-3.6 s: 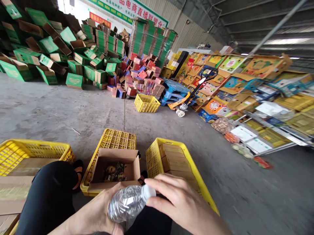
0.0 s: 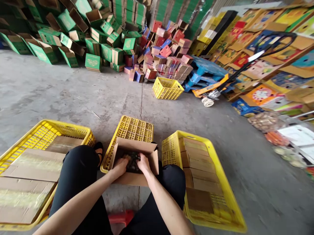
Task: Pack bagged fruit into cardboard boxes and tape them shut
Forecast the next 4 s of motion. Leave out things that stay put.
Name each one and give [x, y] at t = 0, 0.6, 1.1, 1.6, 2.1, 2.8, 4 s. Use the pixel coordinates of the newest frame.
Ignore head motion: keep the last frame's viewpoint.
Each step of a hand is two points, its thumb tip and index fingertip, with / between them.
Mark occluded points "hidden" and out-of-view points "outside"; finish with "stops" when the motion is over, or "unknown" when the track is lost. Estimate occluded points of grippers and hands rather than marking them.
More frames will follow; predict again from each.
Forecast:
small brown cardboard box: [202, 185] [202, 185] [202, 185] [202, 185] [202, 185] [202, 185] [206, 194]
left hand: [124, 167]/[129, 163] [121, 148]/[122, 144] [127, 143]/[124, 147] [129, 166]/[129, 168] [133, 163]/[131, 164] [132, 158]/[132, 157] [138, 176]/[142, 168]
right hand: [138, 162]/[137, 156] [147, 158]/[141, 155] [149, 161]/[143, 151] [141, 165]/[141, 154] [143, 164]/[139, 162] [146, 154]/[144, 151] [205, 205]/[201, 203]

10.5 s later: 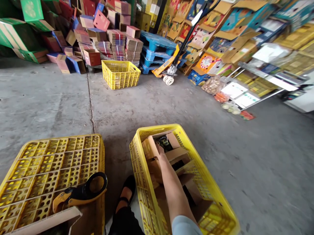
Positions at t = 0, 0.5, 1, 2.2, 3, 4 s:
clear bag of green fruit: [163, 142] [154, 160] outside outside outside outside

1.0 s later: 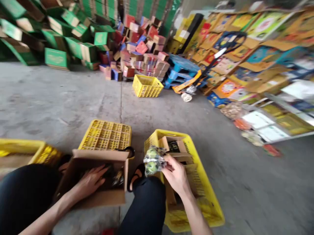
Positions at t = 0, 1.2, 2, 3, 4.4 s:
clear bag of green fruit: [155, 161] [96, 178] [101, 178] [92, 181] [104, 178]
left hand: [103, 175]/[108, 167] [93, 175]/[97, 162] [90, 180]/[95, 179] [82, 173]/[90, 162] [92, 174]/[88, 175]
right hand: [160, 165]/[157, 162] [113, 174]/[105, 171] [113, 182]/[111, 163] [112, 182]/[102, 176] [117, 170]/[115, 164]

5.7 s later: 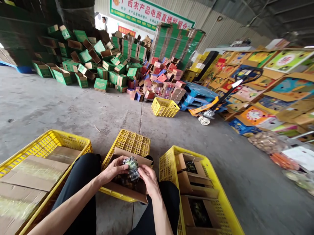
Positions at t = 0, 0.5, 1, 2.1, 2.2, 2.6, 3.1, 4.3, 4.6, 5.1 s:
clear bag of green fruit: [132, 168] [133, 165] [128, 159] [135, 164] [135, 167] [137, 169] [132, 167] [135, 162] stops
left hand: [129, 165]/[131, 160] [129, 156]/[129, 160] [122, 151]/[123, 154] [128, 158]/[127, 161] [130, 160]/[128, 164] [132, 167]/[136, 161] [133, 169]/[134, 162] [129, 158]/[126, 162] [129, 160]/[130, 162] [129, 162]/[130, 160]
right hand: [139, 167]/[138, 164] [139, 162]/[137, 160] [148, 159]/[146, 157] [143, 160]/[141, 156] [140, 162]/[139, 158] [140, 161]/[139, 161] [139, 162]/[138, 163] [144, 159]/[143, 159] [144, 160]/[143, 159] [143, 160]/[141, 158]

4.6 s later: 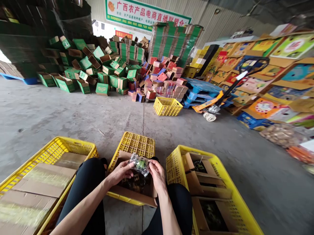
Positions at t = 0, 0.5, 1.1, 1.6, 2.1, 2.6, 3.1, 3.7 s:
clear bag of green fruit: [140, 164] [139, 165] [137, 168] [137, 167] [135, 167] [137, 165] [135, 166] [136, 170]
left hand: [134, 163]/[135, 165] [134, 165]/[135, 163] [133, 165]/[133, 163] [135, 169]/[136, 157] [136, 170]/[137, 167] [136, 168]/[140, 167] unknown
right hand: [149, 162]/[148, 161] [148, 163]/[146, 160] [150, 163]/[148, 163] [145, 165]/[146, 165] [142, 168]/[142, 166] [144, 165]/[144, 167] [142, 167]/[143, 169] [138, 171]/[144, 155]

